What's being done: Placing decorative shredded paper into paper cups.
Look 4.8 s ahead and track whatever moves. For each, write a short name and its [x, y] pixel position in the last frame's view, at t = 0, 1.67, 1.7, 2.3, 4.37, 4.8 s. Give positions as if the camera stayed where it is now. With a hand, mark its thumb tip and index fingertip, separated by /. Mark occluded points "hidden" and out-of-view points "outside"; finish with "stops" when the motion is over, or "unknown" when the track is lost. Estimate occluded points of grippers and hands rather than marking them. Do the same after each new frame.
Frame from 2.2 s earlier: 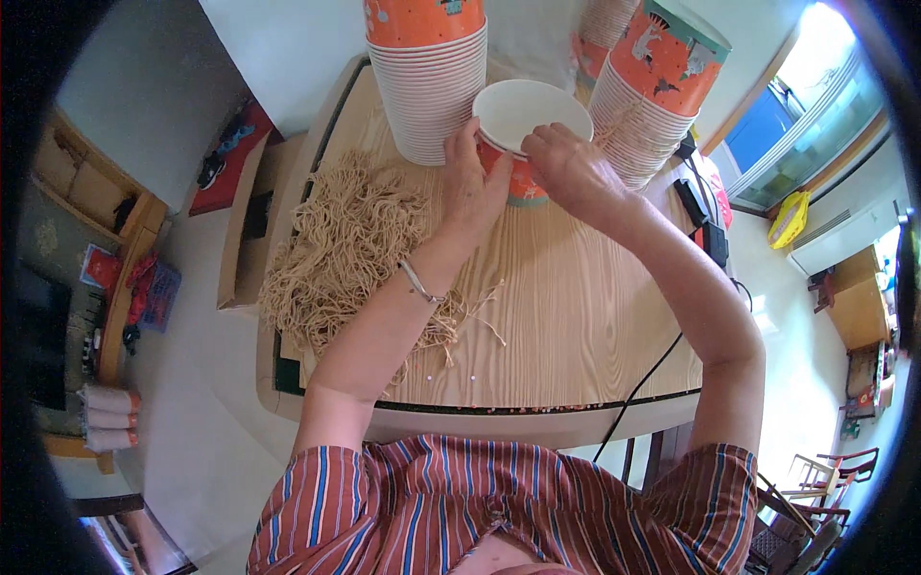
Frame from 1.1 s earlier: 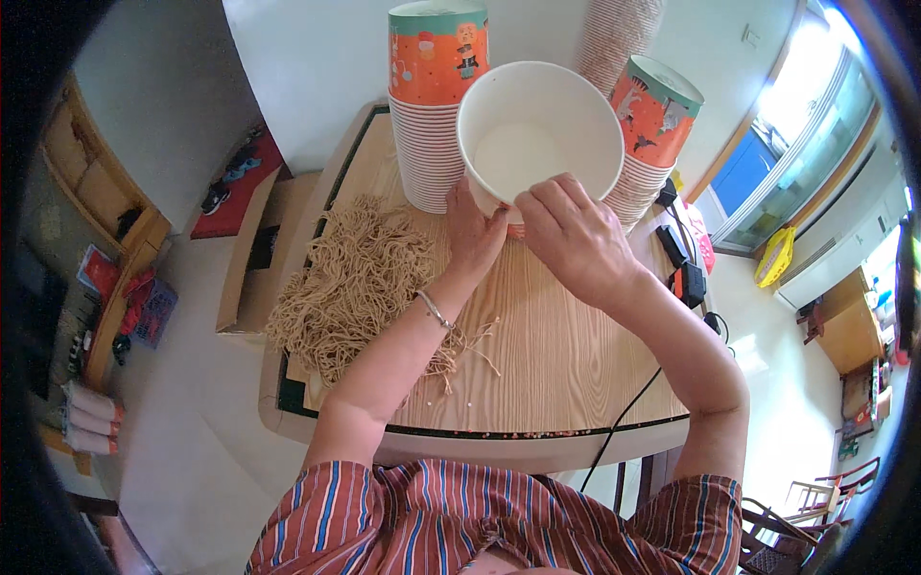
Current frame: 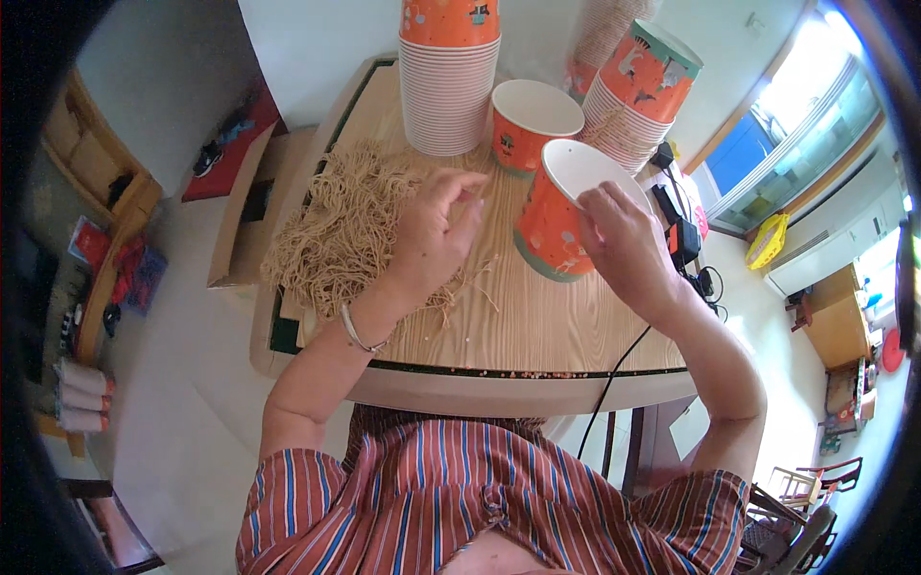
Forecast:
orange paper bucket with white interior: [578, 213] [525, 244] stops
left hand: [478, 207]/[480, 177] [361, 292]/[363, 285] [356, 300]/[357, 293] [393, 348]/[389, 340] [350, 189]/[362, 184] [359, 224]/[360, 222]
right hand: [586, 223]/[586, 208] [523, 264]/[532, 242] [524, 285]/[532, 263] [510, 352]/[494, 333] [348, 170]/[353, 174] [377, 136]/[381, 147]

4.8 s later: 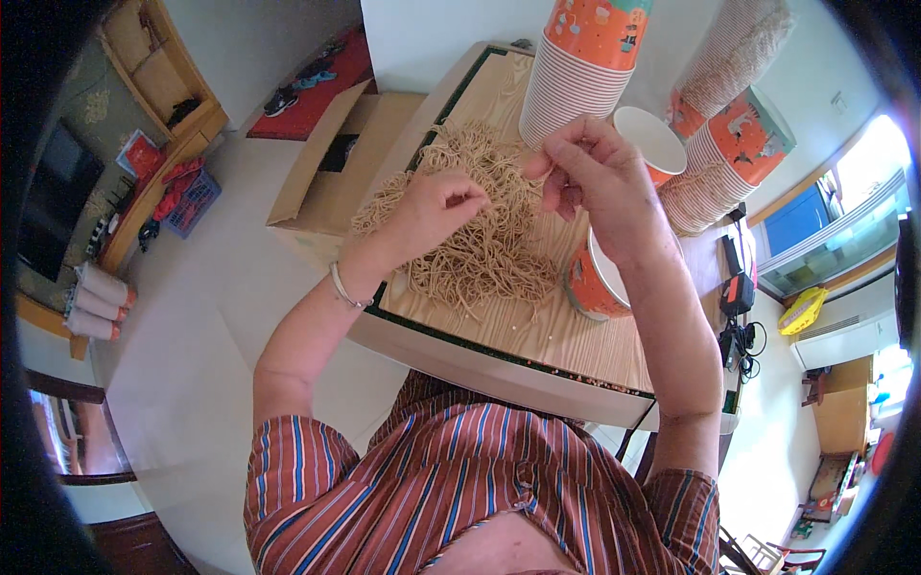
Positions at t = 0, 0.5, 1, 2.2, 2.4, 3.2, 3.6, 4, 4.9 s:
single strand of tan paper twine: [515, 180] [624, 228] [651, 181] [622, 273] [617, 274] [623, 272] [617, 270] [603, 284] [597, 282]
left hand: [480, 206]/[480, 204] [475, 245]/[479, 237] [622, 254]/[631, 230] [622, 245]/[620, 235] [617, 242]/[616, 233] [610, 234]/[610, 225] [597, 233]/[605, 226] [559, 218]/[569, 211] [555, 245]/[561, 235]
right hand: [549, 138]/[548, 148] [675, 128]/[667, 131] [724, 147]/[707, 151] [627, 252]/[621, 219] [630, 248]/[625, 216] [622, 236]/[624, 240] [616, 245]/[619, 245] [601, 251]/[605, 252] [591, 255]/[594, 255]

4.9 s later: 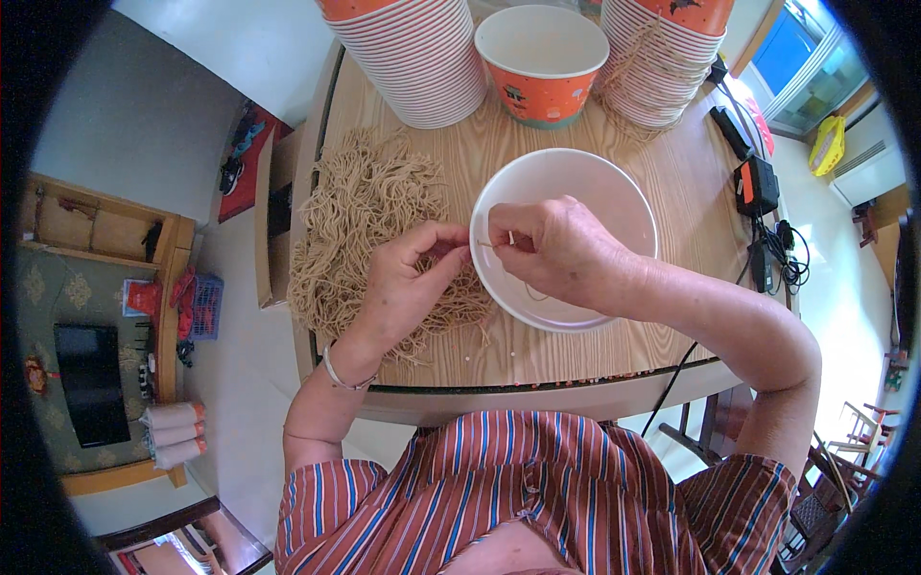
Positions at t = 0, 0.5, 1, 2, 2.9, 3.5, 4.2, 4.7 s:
single strand of tan paper twine: [530, 285] [530, 284] [530, 286] [484, 231] [496, 210] [520, 258] [519, 261] [528, 254]
left hand: [462, 255]/[466, 237] [464, 252]/[468, 237] [463, 251]/[464, 236] [459, 213]/[465, 203] [503, 189]/[504, 178] [505, 257]/[503, 239] [477, 237]/[472, 229] [475, 223]/[473, 216]
right hand: [507, 253]/[513, 249] [503, 253]/[505, 248] [494, 250]/[498, 244] [508, 245]/[509, 235] [527, 235]/[533, 215] [506, 210]/[519, 228] [493, 223]/[500, 227] [506, 217]/[511, 216]

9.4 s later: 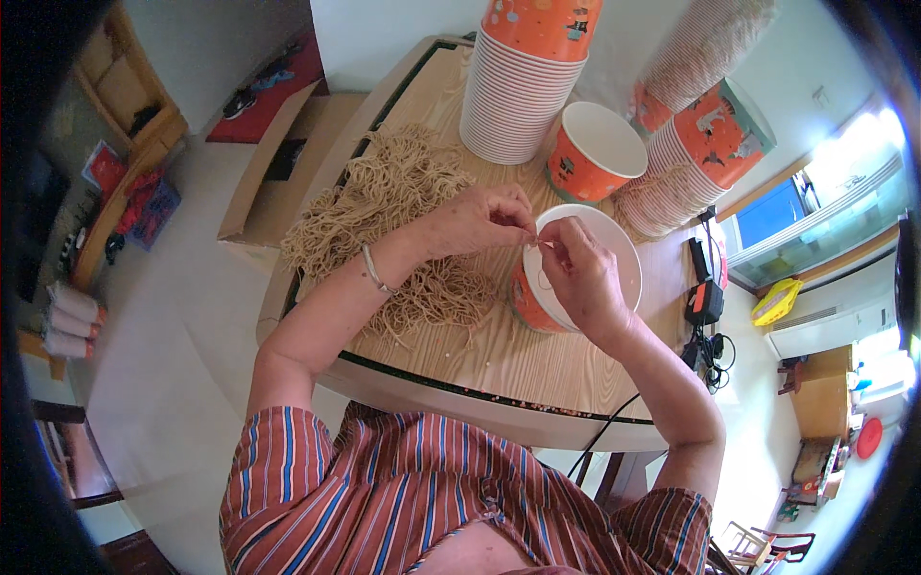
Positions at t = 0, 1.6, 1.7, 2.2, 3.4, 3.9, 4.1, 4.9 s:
single strand of tan paper twine: [543, 270] [551, 265] [548, 261] [547, 260] [549, 267] [548, 268] [547, 259] [546, 252]
right hand: [546, 250]/[549, 239] [548, 240]/[548, 250] [549, 239]/[549, 245] [548, 242]/[549, 231] [541, 253]/[551, 249] [552, 242]/[557, 246] [560, 230]/[560, 231] [549, 235]/[549, 229]

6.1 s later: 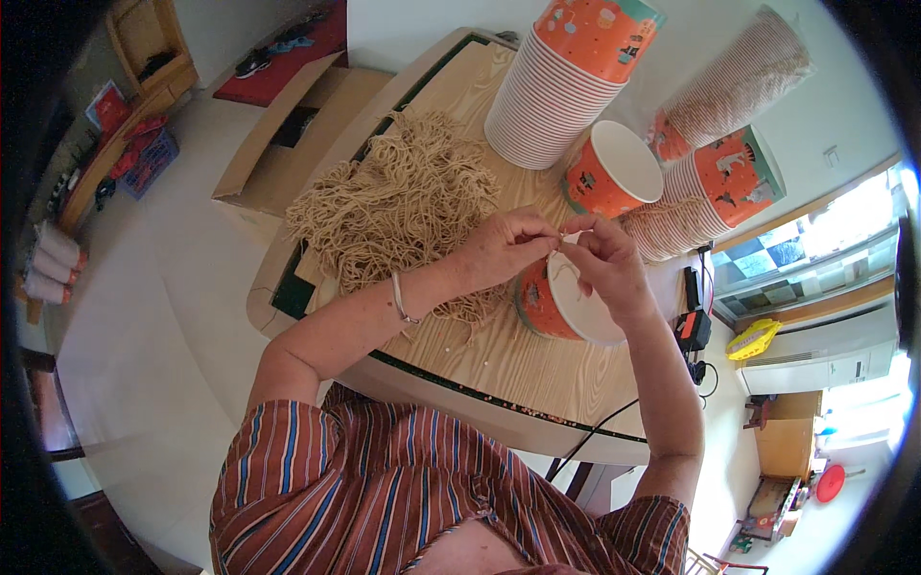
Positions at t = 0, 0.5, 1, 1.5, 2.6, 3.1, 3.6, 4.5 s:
orange paper bucket with white interior: [577, 282] [577, 282] [577, 282] [577, 282] [577, 282] [577, 282] [585, 317] [598, 339]
single strand of tan paper twine: [564, 266] [564, 266] [563, 262] [559, 266] [574, 272] [592, 271] [591, 261] [604, 298]
left hand: [551, 247]/[556, 248] [553, 247]/[556, 247] [543, 255]/[549, 248] [546, 269]/[543, 264] [564, 275]/[561, 269] [558, 291]/[563, 282] [603, 393]/[609, 385] [554, 249]/[559, 247]
right hand: [565, 246]/[562, 236] [566, 241]/[567, 237] [560, 241]/[562, 241] [558, 250]/[563, 249] [576, 245]/[580, 223] [615, 244]/[614, 239] [646, 229]/[642, 229] [621, 311]/[622, 307]

